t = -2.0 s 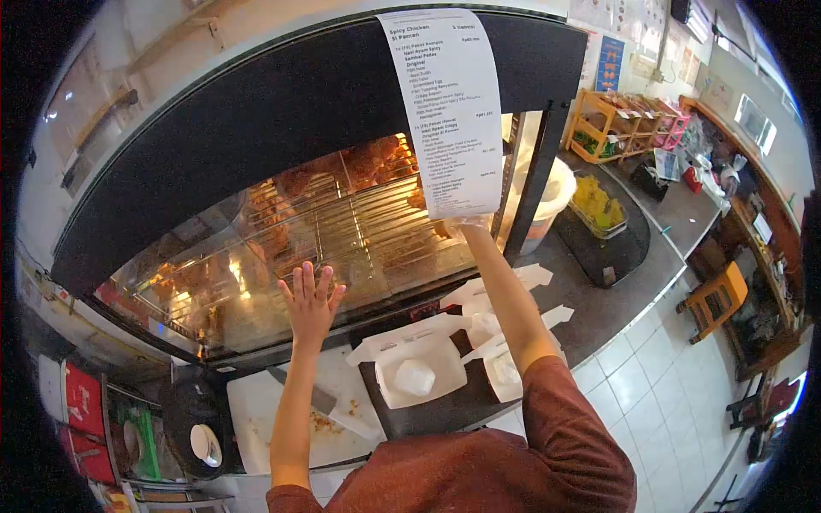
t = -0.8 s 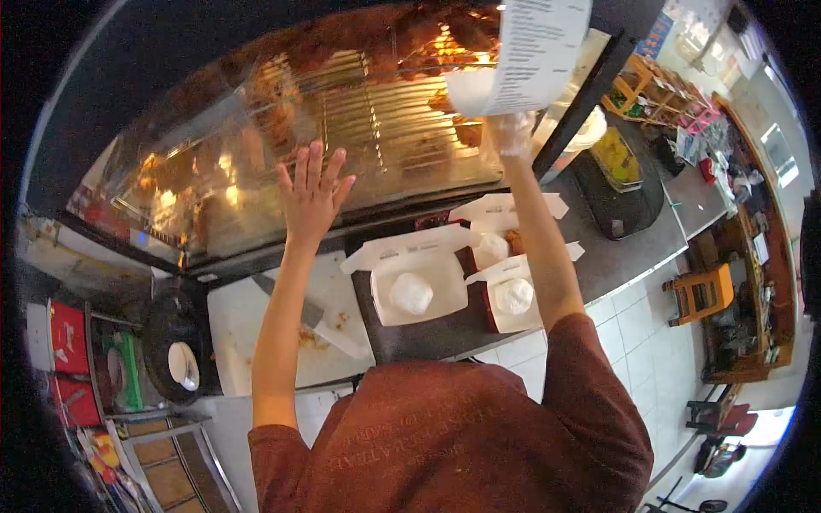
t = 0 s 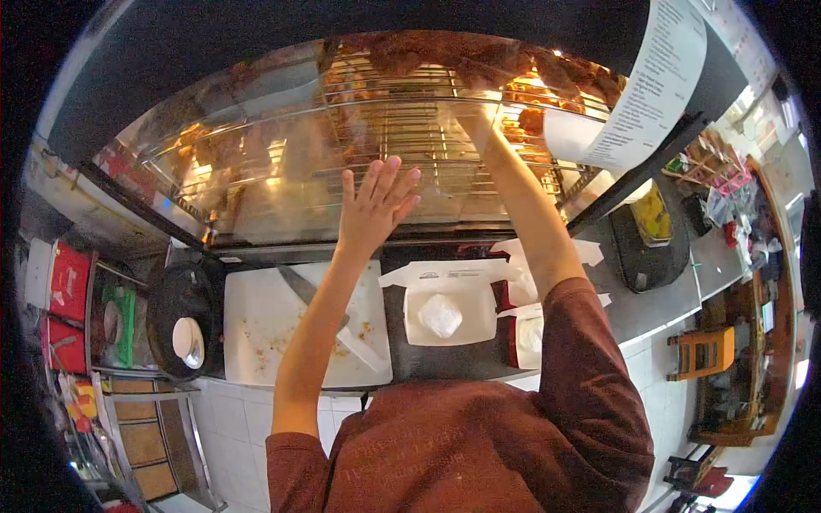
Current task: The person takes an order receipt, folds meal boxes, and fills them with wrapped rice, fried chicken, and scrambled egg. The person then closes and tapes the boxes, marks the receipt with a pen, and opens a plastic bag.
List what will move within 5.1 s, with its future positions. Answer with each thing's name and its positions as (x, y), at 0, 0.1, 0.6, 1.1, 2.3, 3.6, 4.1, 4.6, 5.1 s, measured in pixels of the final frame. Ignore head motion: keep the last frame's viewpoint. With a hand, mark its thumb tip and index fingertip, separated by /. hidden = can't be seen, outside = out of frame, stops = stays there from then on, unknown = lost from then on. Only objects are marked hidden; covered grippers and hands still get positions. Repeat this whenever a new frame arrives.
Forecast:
fried chicken piece: hidden hidden (503, 139) (579, 333) (562, 329) stops
fried chicken piece: hidden hidden hidden hidden hidden hidden (390, 281) (464, 303) (473, 302)
sliding glass door: hidden hidden (368, 148) (484, 152) (474, 142) stops
sliding glass door: (224, 167) (224, 167) (224, 167) (224, 167) (284, 162) (325, 153) (325, 153) (352, 152) (237, 154)
right hand: (442, 82)/(451, 72) (448, 83)/(453, 75) (534, 141)/(510, 125) (612, 337)/(596, 320) (592, 308)/(598, 301) (212, 175)/(198, 153) (349, 308)/(358, 277) (447, 309)/(465, 281) (404, 341)/(433, 313)

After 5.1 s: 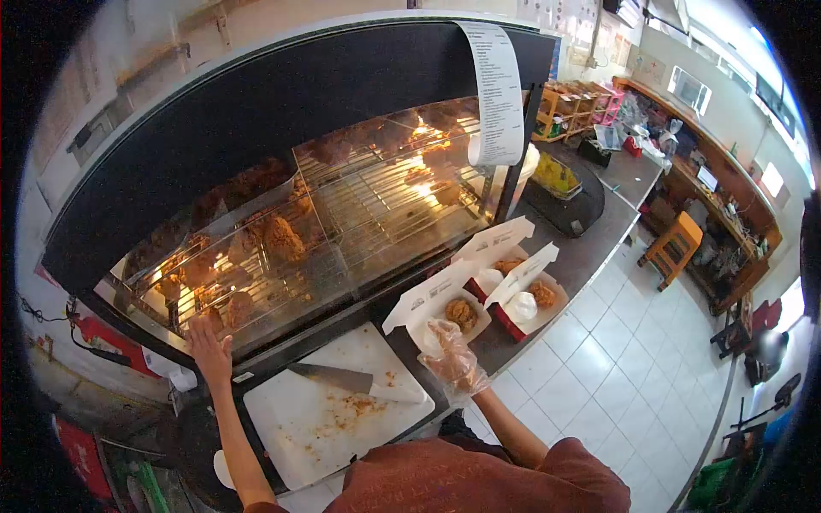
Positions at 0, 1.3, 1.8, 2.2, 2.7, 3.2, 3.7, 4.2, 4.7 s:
long paper order receipt: (498, 96) (498, 96) (498, 98) (524, 243) (569, 255) (556, 288) (562, 288) (573, 262) (571, 251)
small bag of greens: hidden hidden hidden hidden hidden (540, 266) (540, 288) hidden hidden
sliding glass door: (231, 263) (269, 249) hidden hidden hidden hidden hidden hidden hidden
left hand: (228, 333)/(203, 313) (371, 341)/(363, 342) (493, 98)/(456, 92) (550, 255)/(532, 262) (589, 257)/(564, 267) (568, 294)/(537, 302) (567, 297)/(537, 299) (573, 277)/(547, 271) (569, 267)/(544, 263)
right hand: (427, 356)/(436, 321) (558, 320)/(547, 321) (574, 182)/(568, 184) (484, 190)/(480, 191) (485, 169)/(480, 166) (560, 265)/(556, 265) (548, 274)/(545, 274) (544, 225)/(542, 222) (533, 167)/(530, 167)

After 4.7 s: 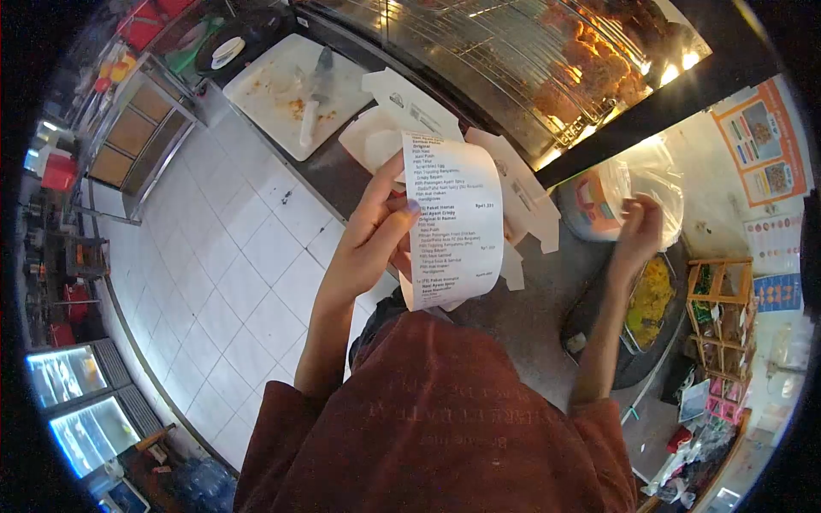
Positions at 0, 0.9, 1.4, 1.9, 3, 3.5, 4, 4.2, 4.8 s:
long paper order receipt: (452, 221) (397, 209) (321, 217) (317, 226) (223, 172) (291, 165) (220, 131) (191, 116) (125, 90)
small bag of greens: hidden (650, 185) (502, 115) (388, 153) (421, 146) (421, 146) (421, 146) (421, 146) hidden
rice ball in white wrapper: (436, 244) (436, 244) (436, 244) (436, 244) (436, 244) (446, 253) (462, 243) (388, 145) outside
left hand: (406, 207)/(409, 158) (340, 206)/(345, 171) (272, 216)/(272, 184) (244, 235)/(244, 208) (177, 156)/(181, 140) (206, 131)/(216, 108) (139, 116)/(145, 99) (126, 111)/(132, 96) (108, 73)/(113, 68)
right hand: (633, 198)/(632, 195) (649, 192)/(652, 190) (520, 149)/(526, 137) (410, 143)/(407, 132) (457, 207)/(458, 202) (438, 263)/(444, 225) (437, 232)/(460, 200) (359, 134)/(406, 121) outside

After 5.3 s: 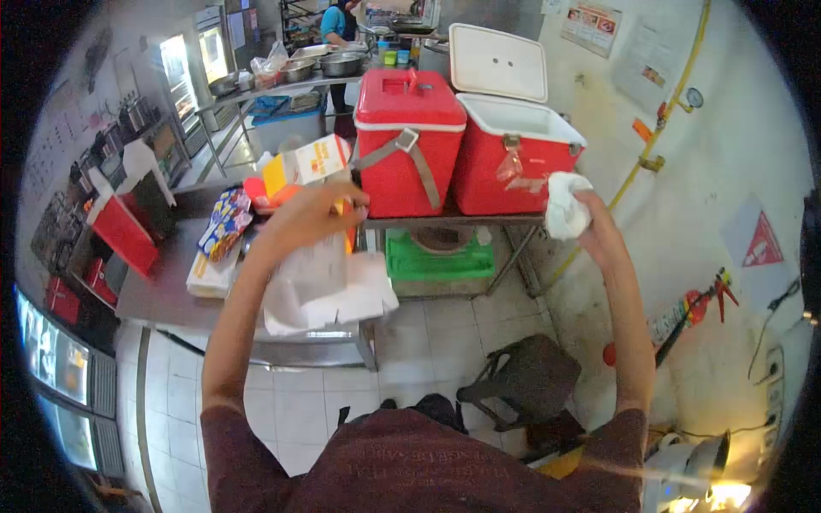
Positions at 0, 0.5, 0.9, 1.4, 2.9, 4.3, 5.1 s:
long paper order receipt: (308, 269) (400, 130) (372, 83) hidden (176, 491) hidden hidden
rice ball in white wrapper: (566, 205) (493, 143) (489, 112) hidden hidden hidden hidden
rice ball in red-printed wrapper: hidden hidden hidden (409, 167) (326, 308) hidden hidden
red cooler lid: (408, 97) (416, 91) (417, 69) (344, 56) (385, 156) hidden hidden
left hand: (361, 218)/(363, 202) (424, 89)/(408, 97) (379, 60)/(380, 71) (342, 67)/(333, 77) outside/(150, 501) unknown
right hand: (578, 192)/(563, 183) (483, 149)/(485, 139) (474, 90)/(480, 91) (406, 167)/(406, 166) (336, 279)/(306, 308) unknown

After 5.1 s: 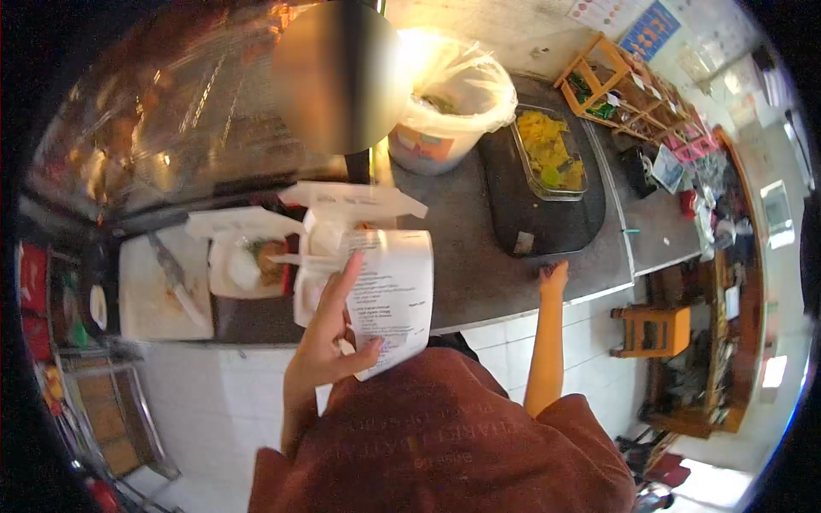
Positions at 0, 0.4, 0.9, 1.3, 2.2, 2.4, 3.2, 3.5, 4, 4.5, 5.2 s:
long paper order receipt: (389, 298) (517, 243) (560, 237) (516, 246) (535, 247) (540, 245) (545, 247) (536, 254) (455, 314) (433, 330) (504, 253)
black mesh food cover: (544, 173) (540, 159) (546, 136) (609, 83) (580, 77) stops
green scoop: hidden (554, 173) (554, 173) (554, 173) (569, 143) (560, 152) (552, 176) (562, 162) (426, 224) (381, 247) (575, 158)
left hand: (383, 346)/(358, 259) (541, 289)/(513, 210) (588, 263)/(577, 207) (551, 250)/(535, 216) (551, 208)/(537, 191) (556, 205)/(538, 189) (558, 210)/(538, 189) (549, 218)/(534, 202) (453, 298)/(447, 289) (434, 327)/(419, 316) (528, 270)/(485, 231)
right hand: (564, 261)/(555, 257) (578, 229)/(557, 230) (571, 203)/(557, 206) (643, 131)/(636, 126) (572, 160)/(573, 161) (559, 176)/(560, 177) (559, 184)/(562, 190) (570, 170)/(569, 177) (448, 218)/(446, 228) (411, 253)/(399, 245) (579, 173)/(578, 173)

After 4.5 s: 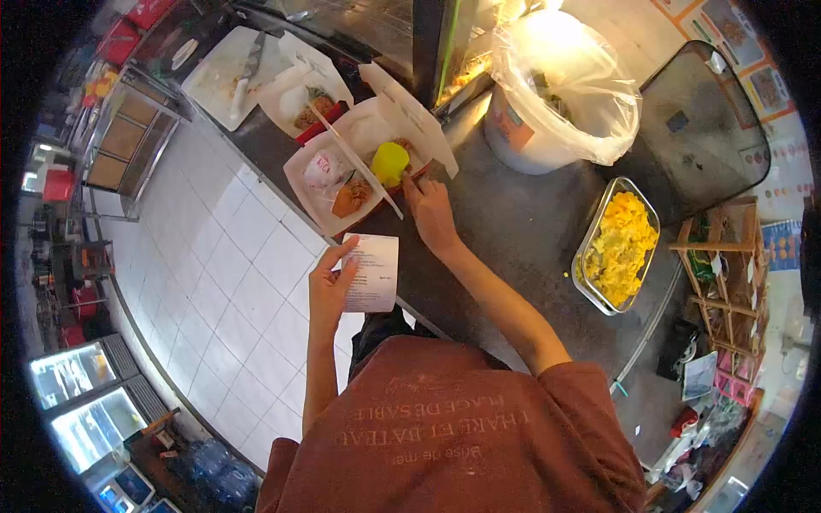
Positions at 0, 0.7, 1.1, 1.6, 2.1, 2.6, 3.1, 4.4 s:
long paper order receipt: (369, 273) (477, 265) (506, 255) (501, 252) (521, 252) (521, 252) (521, 252) (453, 302)
green scoop: (390, 163) (637, 268) (632, 282) (624, 251) (587, 259) (609, 266) (344, 211) (619, 286)
left hand: (356, 261)/(356, 241) (459, 285)/(461, 209) (510, 266)/(501, 211) (570, 268)/(573, 241) (580, 280)/(577, 265) (527, 276)/(531, 262) (279, 240)/(309, 225) (424, 315)/(418, 304)
right hand: (413, 195)/(408, 178) (630, 288)/(630, 288) (626, 295)/(626, 297) (613, 270)/(611, 273) (590, 276)/(590, 281) (623, 284)/(621, 290) (369, 238)/(371, 244) (428, 171)/(426, 193)

